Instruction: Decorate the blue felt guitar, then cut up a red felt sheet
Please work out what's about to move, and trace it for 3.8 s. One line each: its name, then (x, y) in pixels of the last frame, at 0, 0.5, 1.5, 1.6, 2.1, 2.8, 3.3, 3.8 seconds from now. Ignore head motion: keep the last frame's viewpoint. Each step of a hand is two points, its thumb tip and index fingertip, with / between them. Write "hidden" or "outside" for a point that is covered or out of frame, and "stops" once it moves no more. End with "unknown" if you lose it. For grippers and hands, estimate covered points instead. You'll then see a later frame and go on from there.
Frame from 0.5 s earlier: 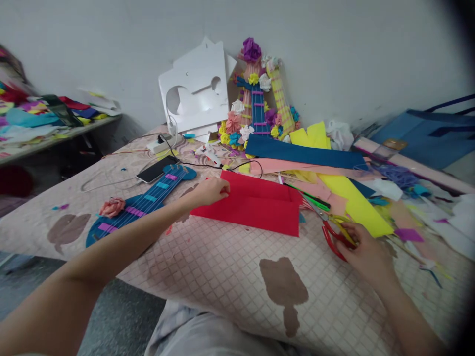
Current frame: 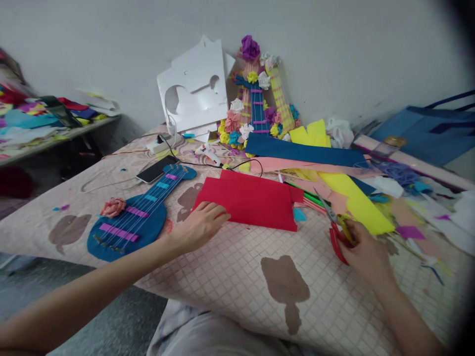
scissors with red and yellow handles: (335, 225) (331, 235) (337, 249) (337, 249) (347, 255) (332, 257) stops
large red felt sheet: (246, 205) (246, 208) (243, 212) (243, 213) (244, 215) (245, 216) (243, 214) (243, 212)
left hand: (222, 223)/(229, 218) (220, 234)/(222, 235) (265, 243)/(268, 239) (267, 229)/(270, 225) (269, 222)/(269, 214) (269, 222)/(266, 215) (275, 220)/(283, 218) (280, 249)/(301, 251)
right hand: (333, 234)/(339, 223) (326, 241)/(330, 229) (335, 255)/(335, 241) (335, 255)/(335, 242) (347, 262)/(346, 248) (337, 266)/(333, 250) (336, 266)/(332, 252) (339, 267)/(333, 254)

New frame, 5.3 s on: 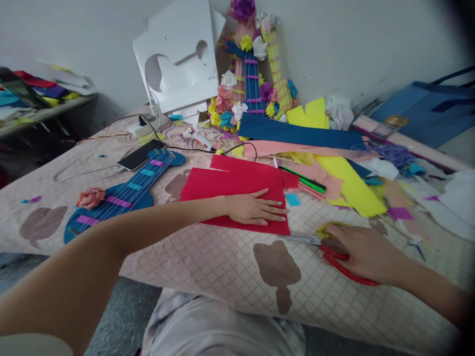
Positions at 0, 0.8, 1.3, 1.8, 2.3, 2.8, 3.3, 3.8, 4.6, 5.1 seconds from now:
scissors with red and yellow handles: (322, 243) (319, 243) (317, 243) (309, 242) (309, 243) (308, 241) (303, 241) (302, 240) (294, 239) (296, 240)
right hand: (327, 251)/(331, 244) (322, 250)/(327, 242) (322, 251)/(325, 242) (314, 248)/(316, 241) (315, 250)/(316, 242) (314, 249)/(316, 240) (310, 248)/(312, 241) (307, 247)/(307, 239) (299, 247)/(300, 239) (301, 248)/(303, 238)

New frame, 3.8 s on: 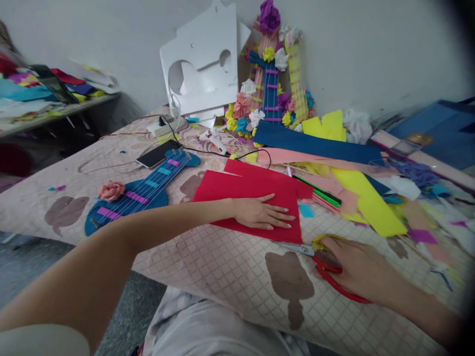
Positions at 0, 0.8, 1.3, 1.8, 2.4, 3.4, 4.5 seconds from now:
scissors with red and yellow handles: (315, 253) (307, 251) (309, 252) (303, 250) (304, 252) (297, 251) (288, 248)
left hand: (273, 230)/(294, 232) (273, 230)/(293, 232) (273, 232)/(293, 233) (273, 231)/(293, 233) (272, 230)/(294, 229) (257, 227)/(279, 226) (247, 223)/(268, 219)
right hand: (321, 261)/(321, 252) (312, 260)/(313, 251) (313, 261)/(316, 251) (303, 266)/(309, 252) (306, 268)/(311, 253) (299, 267)/(302, 250) (290, 263)/(291, 246)

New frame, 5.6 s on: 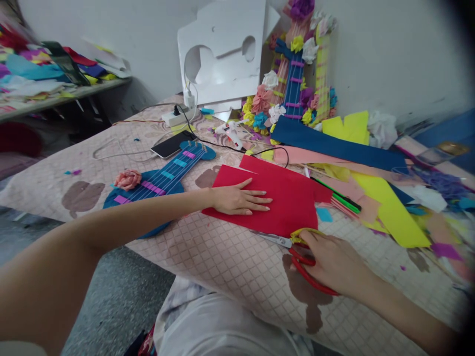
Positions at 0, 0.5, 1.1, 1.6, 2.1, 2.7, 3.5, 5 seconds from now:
scissors with red and yellow handles: (292, 245) (291, 245) (283, 242) (281, 240) (275, 240) (269, 236) (261, 233) (250, 228)
right hand: (295, 259)/(297, 243) (293, 259)/(297, 244) (287, 251)/(289, 241) (286, 248)/(286, 239) (280, 247)/(282, 238) (273, 244)/(277, 236) (265, 243)/(272, 235) (252, 237)/(260, 229)

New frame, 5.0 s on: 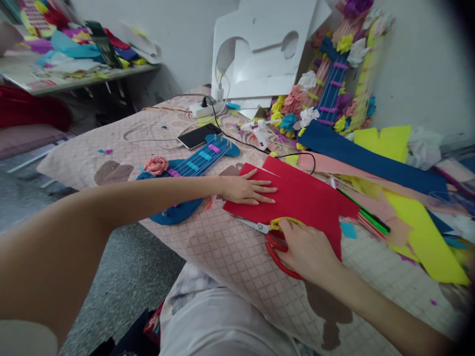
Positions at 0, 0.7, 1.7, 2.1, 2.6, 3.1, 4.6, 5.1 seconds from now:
scissors with red and yellow handles: (270, 231) (268, 229) (257, 224) (262, 243) (365, 246) hidden (372, 184) (368, 163)
red felt strip: hidden hidden hidden (282, 218) (284, 225) (292, 229) (318, 189) (330, 172)
left hand: (258, 205)/(278, 205) (256, 202)/(275, 201) (254, 202)/(273, 201) (256, 200)/(275, 197) (272, 205)/(273, 198) (281, 219)/(274, 212) (283, 162)/(282, 163) (297, 158)/(305, 149)
right hand: (272, 240)/(282, 234) (272, 238)/(280, 232) (264, 234)/(270, 226) (268, 250)/(272, 242) (361, 252)/(371, 248) unknown

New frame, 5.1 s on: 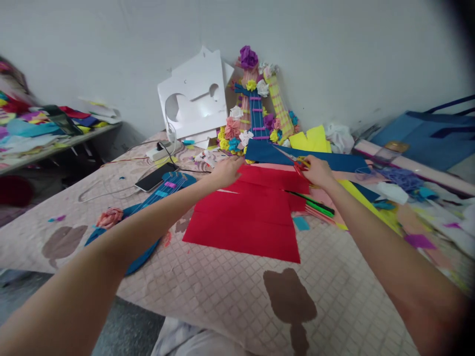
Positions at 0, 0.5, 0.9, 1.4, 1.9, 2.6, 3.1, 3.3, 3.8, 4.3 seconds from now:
scissors with red and yellow handles: (298, 163) (276, 219) (273, 224) (281, 193) (276, 188) (281, 183) (314, 219) (332, 228) (342, 254) hidden
large red felt sheet: (243, 224) (243, 224) (244, 225) (246, 228) (244, 234) (241, 237) (243, 224) (243, 217) stops
left hand: (240, 175)/(245, 166) (221, 247)/(232, 245) (223, 246)/(224, 248) (222, 249)/(223, 251) (224, 268)/(221, 274) (219, 280)/(224, 281) (220, 243)/(223, 244) (224, 219)/(223, 220) (230, 216)/(228, 212) (260, 217)/(266, 215)
right hand: (298, 169)/(301, 165) (279, 222)/(277, 216) (285, 226)/(274, 220) (283, 201)/(282, 195) (274, 193)/(276, 190) (278, 189)/(280, 184) (307, 229)/(308, 221) (328, 237)/(328, 231) (346, 260)/(344, 251) unknown

